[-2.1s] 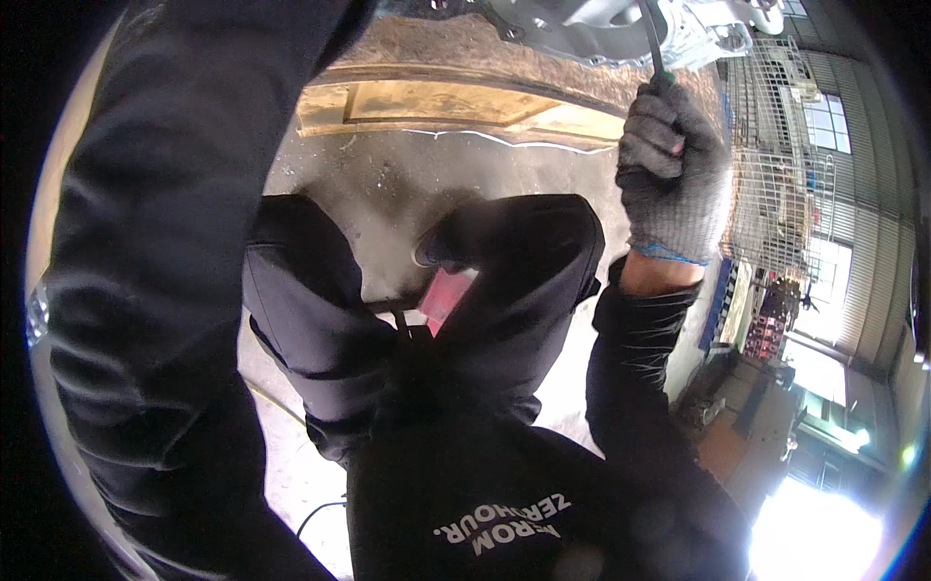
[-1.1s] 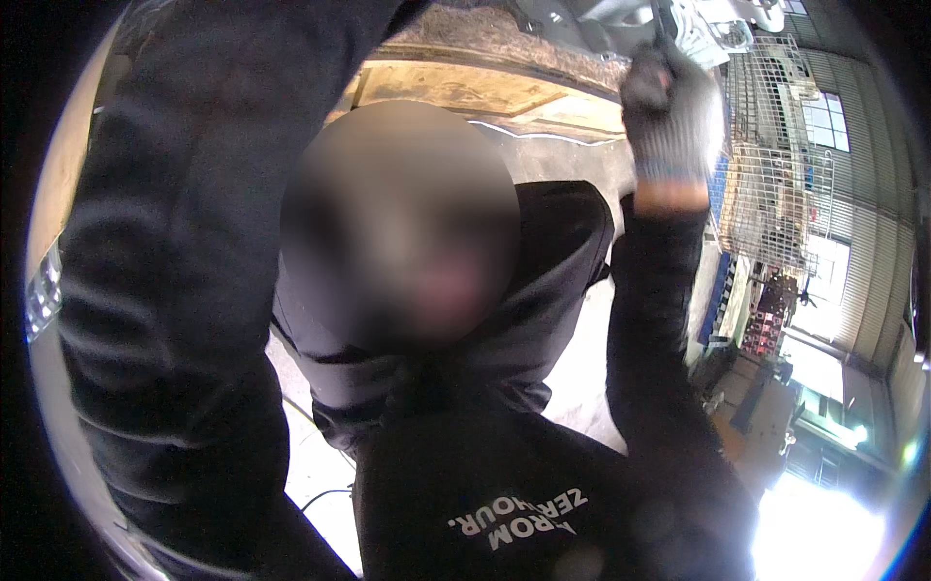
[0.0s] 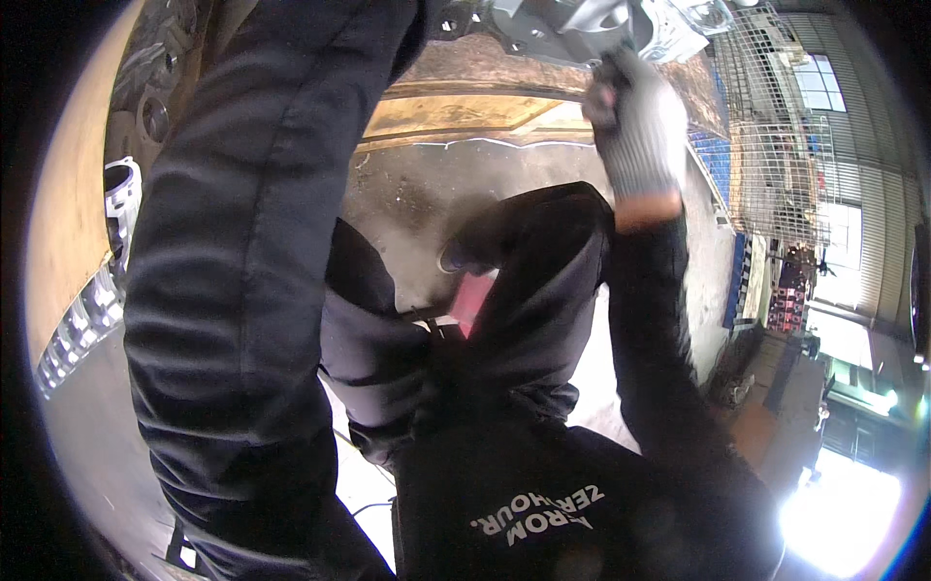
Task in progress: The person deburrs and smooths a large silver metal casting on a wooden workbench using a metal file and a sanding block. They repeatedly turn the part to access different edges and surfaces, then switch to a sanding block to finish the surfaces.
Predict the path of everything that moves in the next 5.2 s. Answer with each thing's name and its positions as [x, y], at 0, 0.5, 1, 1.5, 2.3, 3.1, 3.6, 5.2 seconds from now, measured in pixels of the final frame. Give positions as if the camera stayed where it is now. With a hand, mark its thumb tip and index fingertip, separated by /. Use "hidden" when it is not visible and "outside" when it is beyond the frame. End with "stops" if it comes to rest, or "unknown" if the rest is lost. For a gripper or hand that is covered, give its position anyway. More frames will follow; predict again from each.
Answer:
large silver metal casting: [560, 23] [556, 23] [528, 22] [554, 29] [537, 25] [528, 33] [532, 22] outside
metal file with dark handle: [628, 35] [619, 42] [604, 19] [612, 63] [615, 25] [610, 22] [607, 20] [614, 47]
right hand: [614, 59]/[604, 58] [635, 66]/[615, 73] [601, 21]/[576, 28] [614, 80]/[579, 95] [599, 41]/[580, 37] [586, 34]/[574, 39] [589, 50]/[576, 53] [616, 88]/[588, 62]

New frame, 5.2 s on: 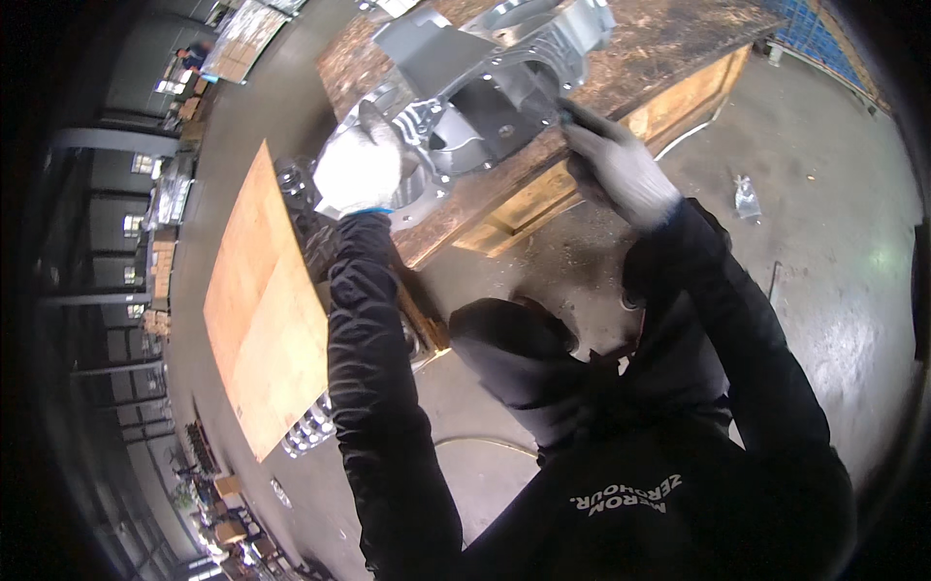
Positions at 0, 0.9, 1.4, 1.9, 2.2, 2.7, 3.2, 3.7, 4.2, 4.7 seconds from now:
metal file with dark handle: [550, 99] [449, 134] [489, 164] [499, 166] [495, 165] [478, 161] [494, 159] [489, 166] [494, 158] [476, 160]
left hand: [371, 109]/[370, 128] [356, 110]/[345, 143] [375, 113]/[371, 136] [391, 115]/[393, 143] [394, 109]/[392, 133] [385, 109]/[384, 127] [370, 116]/[363, 148] [374, 112]/[371, 143] [375, 111]/[375, 129] [377, 127]/[365, 137]
right hand: [572, 133]/[555, 121] [460, 157]/[447, 168] [516, 187]/[506, 171] [530, 176]/[520, 164] [522, 171]/[514, 163] [510, 178]/[510, 170] [516, 172]/[508, 166] [526, 192]/[528, 184] [530, 177]/[532, 173] [515, 179]/[515, 180]

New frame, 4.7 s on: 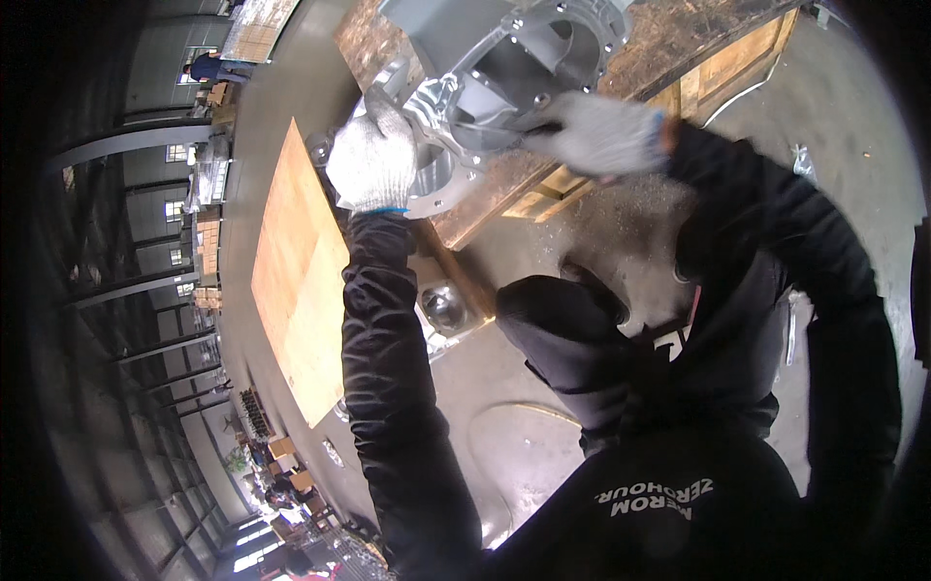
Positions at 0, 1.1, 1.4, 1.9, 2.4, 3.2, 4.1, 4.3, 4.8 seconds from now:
large silver metal casting: [480, 65] [468, 63] [454, 77] [451, 66] [492, 63] [487, 70] stops
metal file with dark handle: [506, 128] [472, 106] [487, 109] [504, 118] [520, 127] [492, 122] [505, 127] [513, 134] [527, 145]
left hand: [386, 103]/[376, 115] [363, 102]/[351, 123] [348, 104]/[336, 128] [338, 103]/[320, 114] [369, 101]/[369, 116] [490, 129]/[529, 139] [507, 139]/[539, 134] [533, 143]/[555, 139] [560, 168]/[580, 168]
right hand: [553, 148]/[553, 148] [530, 145]/[510, 139] [498, 123]/[504, 148] [497, 116]/[478, 132] [562, 152]/[557, 141] [517, 125]/[510, 120] [544, 157]/[530, 143] [536, 149]/[516, 131] [583, 175]/[568, 155]

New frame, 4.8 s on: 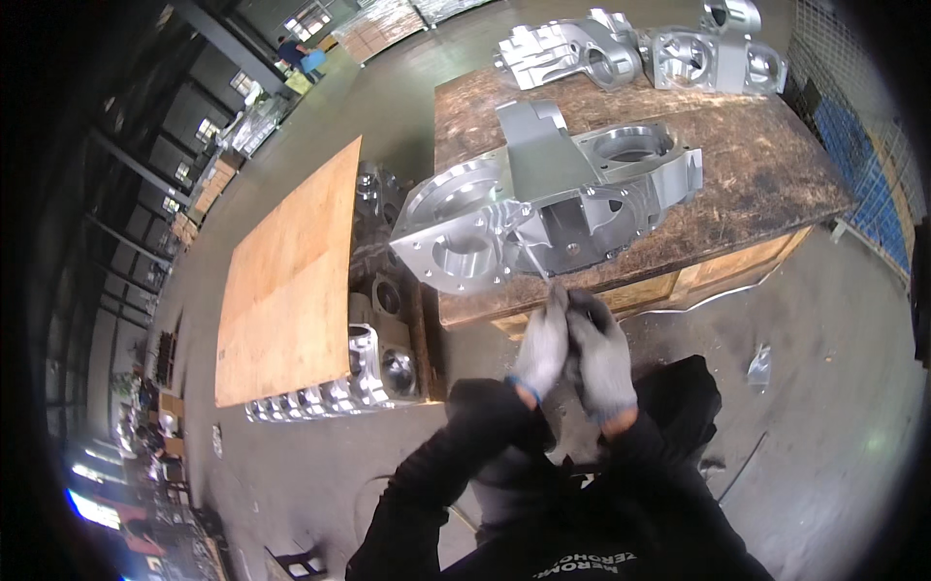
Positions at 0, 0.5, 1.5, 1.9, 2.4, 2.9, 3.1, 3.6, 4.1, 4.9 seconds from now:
large silver metal casting: [553, 200] [553, 200] [553, 200] [553, 200] [544, 215] [531, 222] [533, 217] [541, 210] [552, 209] [549, 209]
left hand: [558, 303]/[572, 308] [562, 302]/[565, 311] [558, 279]/[591, 308] [543, 285]/[529, 276] [486, 205]/[465, 187] [482, 184]/[463, 206] [476, 187]/[458, 206] [482, 185]/[466, 211] [494, 192]/[492, 205] [491, 183]/[482, 199]
right hand: [574, 314]/[569, 296] [574, 323]/[570, 303] [577, 300]/[567, 292] [588, 314]/[585, 293] [578, 303]/[582, 289] [587, 316]/[593, 307] [576, 310]/[582, 301] [581, 313]/[580, 294] [560, 305]/[555, 289] [573, 304]/[571, 292]

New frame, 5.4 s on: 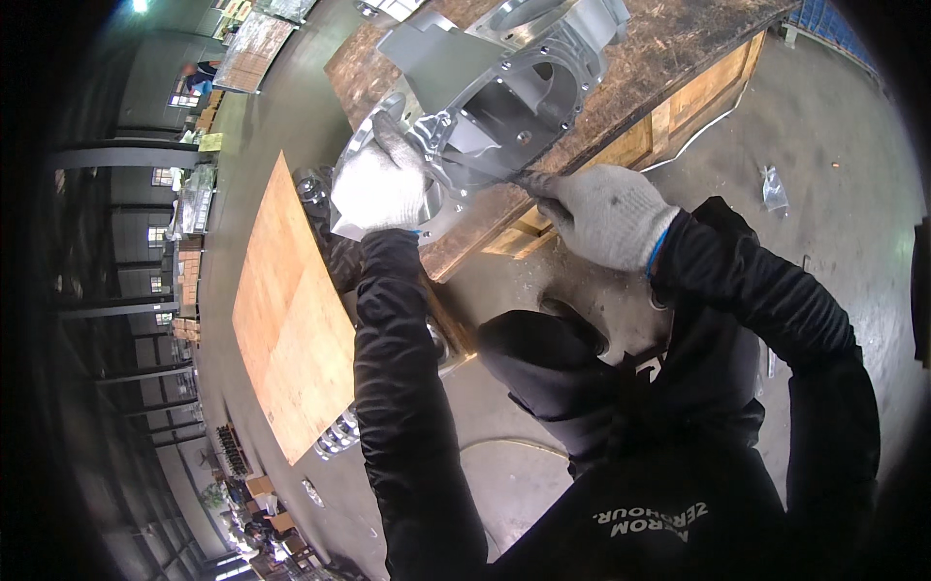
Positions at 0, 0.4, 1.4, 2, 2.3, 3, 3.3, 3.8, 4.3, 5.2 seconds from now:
large silver metal casting: [480, 105] [466, 107] [466, 111] [437, 115] [465, 106] [488, 89] [479, 97] [474, 96] [470, 96] [473, 118]
metal file with dark handle: [502, 177] [495, 176] [485, 175] [481, 154] [481, 159] [483, 140] [494, 153] [700, 124] [640, 63] [637, 199]
left hand: [391, 121]/[391, 127] [390, 132]/[385, 141] [372, 131]/[376, 169] [332, 125]/[329, 143] [354, 130]/[352, 165] [403, 97]/[402, 121] [395, 98]/[401, 133] [395, 106]/[385, 111] [367, 138]/[366, 150] [355, 139]/[349, 128]
right hand: [555, 208]/[535, 184] [546, 204]/[551, 202] [521, 204]/[498, 189] [490, 171]/[494, 197] [501, 186]/[479, 206] [506, 151]/[528, 173] [525, 175]/[525, 151] [726, 204]/[713, 192] [641, 93]/[640, 75] [637, 256]/[627, 242]

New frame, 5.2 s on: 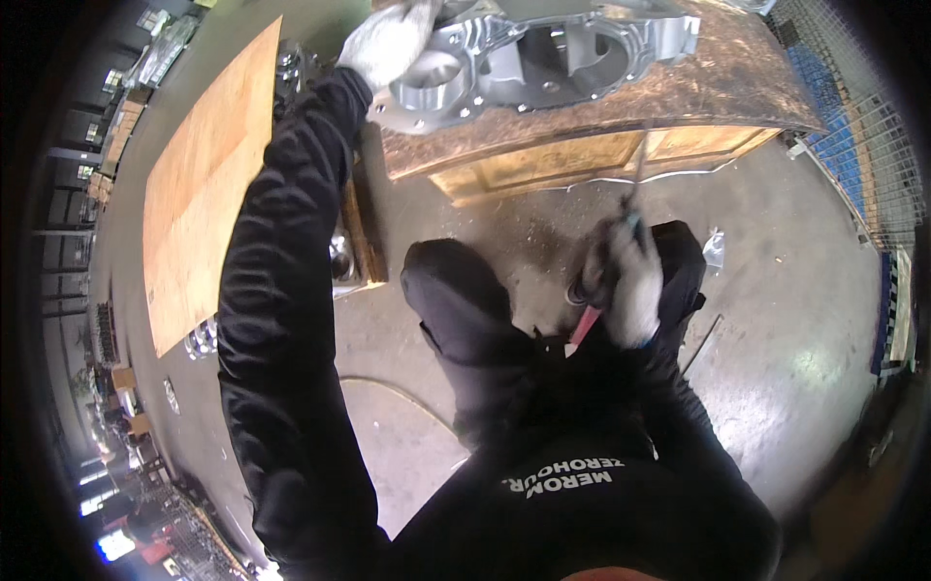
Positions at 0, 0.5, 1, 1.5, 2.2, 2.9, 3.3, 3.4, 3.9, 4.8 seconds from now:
large silver metal casting: [531, 55] [528, 54] [529, 46] [537, 37] [522, 40] [535, 40] [537, 42] [530, 43] [537, 51] [530, 38]
metal file with dark handle: [636, 186] [385, 130] [384, 134] [409, 154] [502, 51] [382, 88] [370, 99] [368, 105] [372, 110] [646, 79]
left hand: [427, 11]/[418, 3] outside/[456, 12] outside/[473, 4] outside [431, 90]/[382, 83] [447, 113]/[383, 94] [446, 121]/[392, 102] [447, 124]/[389, 102] [441, 126]/[383, 105] [452, 113]/[449, 64]
right hand: [616, 230]/[608, 217] [405, 127]/[379, 129] [398, 144]/[395, 144] [421, 169]/[418, 185] [546, 101]/[543, 82] [434, 136]/[430, 117] [425, 155]/[416, 130] [432, 152]/[412, 124] [432, 161]/[410, 134] [672, 146]/[669, 109]

